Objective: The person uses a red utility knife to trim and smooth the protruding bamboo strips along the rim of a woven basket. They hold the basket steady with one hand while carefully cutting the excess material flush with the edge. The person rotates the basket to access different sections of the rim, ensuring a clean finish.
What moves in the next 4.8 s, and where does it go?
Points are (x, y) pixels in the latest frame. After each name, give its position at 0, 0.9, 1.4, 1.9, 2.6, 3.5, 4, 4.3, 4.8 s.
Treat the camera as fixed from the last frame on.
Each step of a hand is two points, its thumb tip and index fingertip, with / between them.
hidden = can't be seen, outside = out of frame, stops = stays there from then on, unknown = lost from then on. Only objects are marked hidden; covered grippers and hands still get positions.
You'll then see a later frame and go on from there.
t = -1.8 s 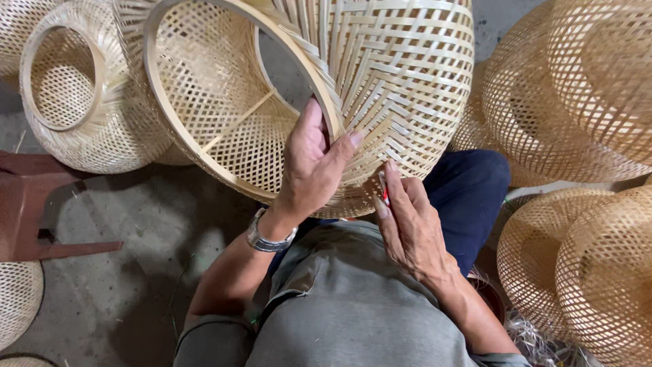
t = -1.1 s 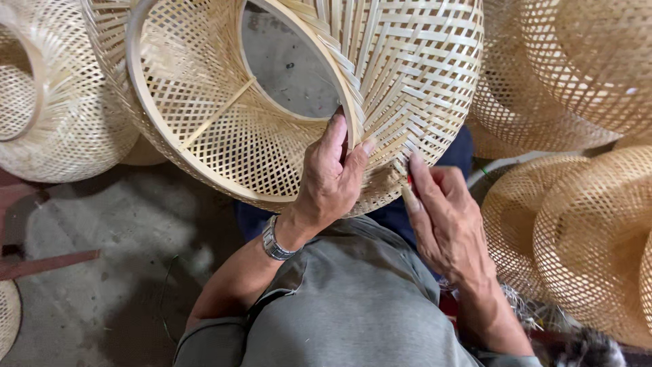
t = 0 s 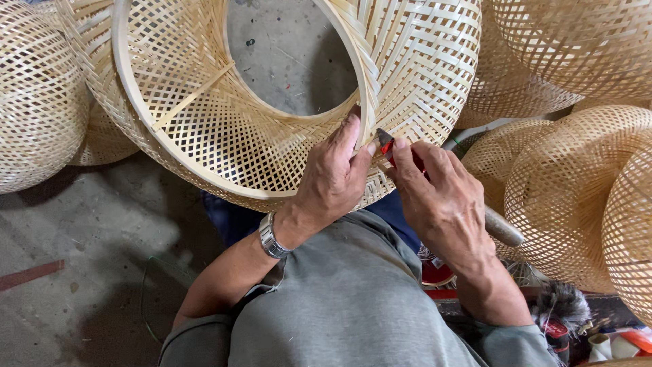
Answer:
large woven bamboo basket: (277, 87) (265, 85) (256, 82) (257, 79) (291, 85) (294, 86) (293, 88) (300, 87) (302, 87)
red knife with long grey handle: (413, 161) (393, 164) (388, 157) (388, 154) (431, 191) (439, 169) (438, 158) (445, 148) (443, 151)
left hand: (372, 145)/(373, 112) (355, 155)/(369, 102) (355, 147)/(375, 98) (343, 126)/(373, 106) (374, 139)/(380, 125) (373, 145)/(381, 118) stops
right hand: (392, 172)/(397, 138) (383, 186)/(384, 141) (381, 173)/(383, 129) (378, 176)/(379, 130) (399, 178)/(414, 148) (394, 174)/(410, 130) (407, 165)/(414, 120) (408, 163)/(416, 118) (404, 166)/(410, 122)

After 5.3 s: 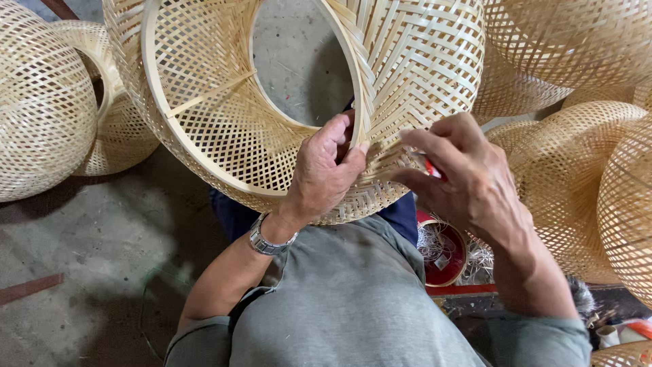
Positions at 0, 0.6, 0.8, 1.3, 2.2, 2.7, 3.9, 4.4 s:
red knife with long grey handle: (432, 166) (492, 176) (501, 168) (487, 184) (481, 183) (479, 177) (459, 176) (462, 162)
right hand: (392, 184)/(406, 137) (425, 164)/(441, 155) (423, 156)/(438, 137) (407, 176)/(416, 140) (399, 176)/(414, 133) (397, 176)/(403, 130) (398, 171)/(398, 135) (399, 164)/(394, 132)

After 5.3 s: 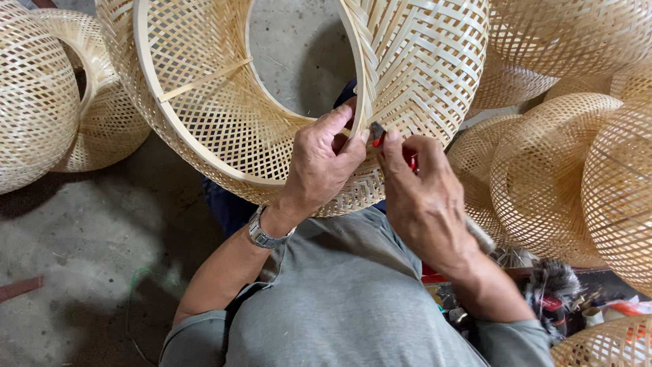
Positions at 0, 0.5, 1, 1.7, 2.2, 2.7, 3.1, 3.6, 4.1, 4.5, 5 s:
large woven bamboo basket: (292, 87) (300, 86) (272, 78) (274, 74) (271, 69) (267, 71) stops
red knife with long grey handle: (411, 165) (403, 170) (396, 162) (406, 161) (411, 159) (439, 149) (443, 144) (442, 146) (450, 137) (419, 97) (399, 99)
left hand: (365, 133)/(370, 106) (358, 132)/(378, 112) (355, 114)/(369, 98) (353, 112)/(369, 108) (361, 128)/(370, 111) (367, 124)/(367, 113) (368, 124)/(368, 108) (368, 125)/(366, 103) (367, 126)/(367, 106) (372, 123)/(366, 122) (370, 126)/(372, 103)
right hand: (388, 170)/(388, 132) (381, 183)/(394, 135) (378, 171)/(389, 125) (389, 164)/(389, 133) (396, 166)/(408, 132) (393, 159)/(404, 120) (395, 147)/(402, 110) (393, 150)/(402, 111) (424, 135)/(397, 103) (447, 95)/(450, 92) (437, 83)/(456, 95)

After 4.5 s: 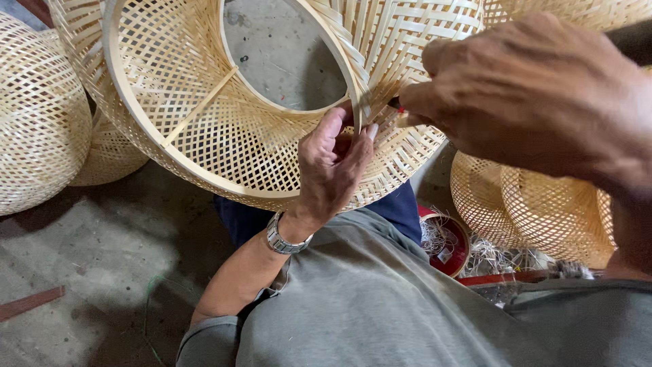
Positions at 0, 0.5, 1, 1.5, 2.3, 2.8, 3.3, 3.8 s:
large woven bamboo basket: (267, 82) (263, 79) (258, 82) (264, 80) (262, 82) (264, 85) (285, 74) (287, 31)
red knife with long grey handle: (418, 99) (398, 102) (476, 156) (450, 146) (447, 152) (461, 116) (474, 133) (458, 142)
left hand: (373, 127)/(367, 126) (370, 129)/(371, 107) (364, 128)/(363, 117) (363, 129)/(364, 117) (357, 133)/(362, 124) (357, 120)/(356, 124) (268, 85)/(304, 77) outside
right hand: (445, 96)/(448, 93) (435, 85)/(454, 95) (424, 176)/(413, 140) (404, 156)/(408, 119) (403, 162)/(416, 124) (415, 125)/(461, 65) (428, 142)/(471, 76) (419, 146)/(451, 89)

